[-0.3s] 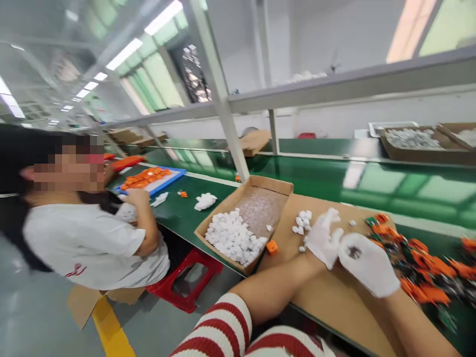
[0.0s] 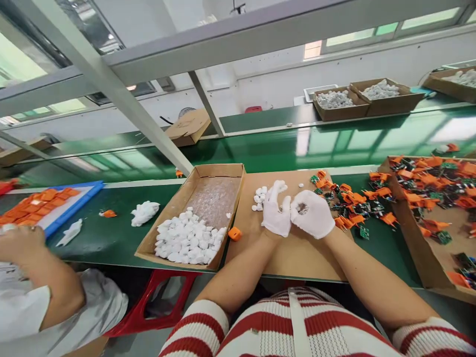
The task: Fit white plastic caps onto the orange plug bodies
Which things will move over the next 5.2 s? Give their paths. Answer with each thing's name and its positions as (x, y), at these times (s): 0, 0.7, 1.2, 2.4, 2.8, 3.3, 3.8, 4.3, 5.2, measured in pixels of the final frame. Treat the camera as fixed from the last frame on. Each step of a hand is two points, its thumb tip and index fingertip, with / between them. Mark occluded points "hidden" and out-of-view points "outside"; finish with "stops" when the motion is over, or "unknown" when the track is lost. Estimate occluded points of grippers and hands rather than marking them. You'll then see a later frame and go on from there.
orange plug body with circuit board: hidden hidden hidden hidden hidden hidden (321, 187) (295, 193) (290, 185)
small white plastic cap: (301, 185) (301, 185) (301, 185) (293, 177) hidden hidden hidden hidden hidden
left hand: (286, 198)/(280, 180) (281, 190)/(277, 177) (274, 183)/(277, 172) (270, 213)/(268, 211) (280, 203)/(280, 205) (294, 193)/(295, 183) (280, 188)/(281, 181) (297, 197)/(299, 191) (294, 191)/(289, 182)
right hand: (295, 208)/(295, 210) (284, 207)/(287, 206) (269, 230)/(280, 234) (297, 189)/(291, 181) (293, 187)/(291, 180) (310, 178)/(308, 174) (318, 188)/(317, 190) (302, 192)/(298, 191) (307, 183)/(303, 179)

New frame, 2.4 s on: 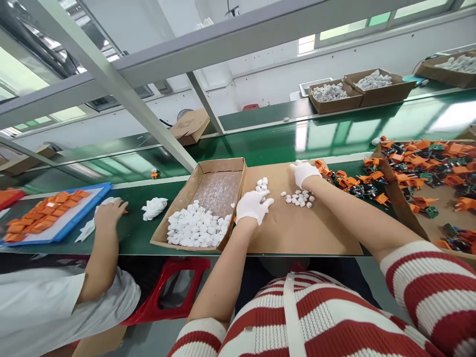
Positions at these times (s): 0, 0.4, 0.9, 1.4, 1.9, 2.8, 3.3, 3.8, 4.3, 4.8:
orange plug body with circuit board: hidden hidden hidden (318, 175) (294, 179) (289, 173) (288, 175) (290, 167) (274, 170) (289, 180)
left hand: (271, 200)/(269, 198) (280, 190)/(281, 192) (293, 179)/(294, 171) (280, 176)/(281, 170) (296, 183)/(297, 177) (292, 177)/(288, 170) (296, 189)/(297, 174) (294, 180)/(290, 177) (274, 171)/(277, 170) (285, 173)/(281, 171)
right hand: (296, 178)/(291, 170) (293, 176)/(290, 170) (307, 165)/(305, 163) (316, 176)/(315, 178) (300, 178)/(296, 178) (304, 169)/(300, 166) (295, 177)/(294, 180) (299, 174)/(298, 183) (294, 177)/(293, 180) (303, 170)/(297, 173)

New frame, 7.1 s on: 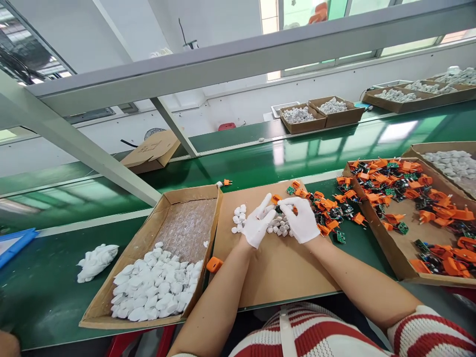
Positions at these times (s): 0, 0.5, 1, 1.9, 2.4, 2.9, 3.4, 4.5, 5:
orange plug body with circuit board: (277, 203) (273, 200) (277, 210) (273, 212) (277, 211) (280, 210) (284, 208) hidden hidden
left hand: (276, 210)/(271, 195) (268, 206)/(271, 197) (276, 211)/(282, 205) (274, 210)/(276, 209) stops
right hand: (283, 205)/(279, 206) (283, 204)/(278, 194) (281, 207)/(273, 200) (276, 206)/(273, 193) (279, 212)/(273, 193) (276, 212)/(275, 190) (266, 223)/(278, 189) (277, 210)/(274, 197) (276, 214)/(269, 198)

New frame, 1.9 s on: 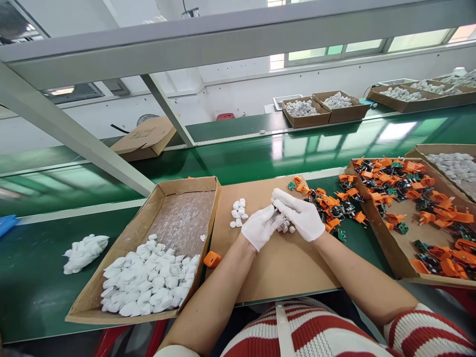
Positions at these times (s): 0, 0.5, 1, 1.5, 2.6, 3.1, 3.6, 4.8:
orange plug body with circuit board: (276, 208) (280, 207) (283, 206) (287, 204) hidden hidden hidden (287, 197)
left hand: (276, 205)/(279, 205) (275, 204)/(279, 205) (276, 205)/(279, 204) (274, 205)/(283, 206) (285, 210)/(284, 204) (284, 212)/(281, 203) (279, 207)/(283, 210) (279, 206)/(281, 197)
right hand: (279, 202)/(276, 188) (282, 208)/(276, 188) (278, 208)/(279, 185) (268, 219)/(282, 184) (281, 206)/(277, 192) (280, 210)/(272, 193) (281, 201)/(272, 199) (280, 210)/(275, 194)

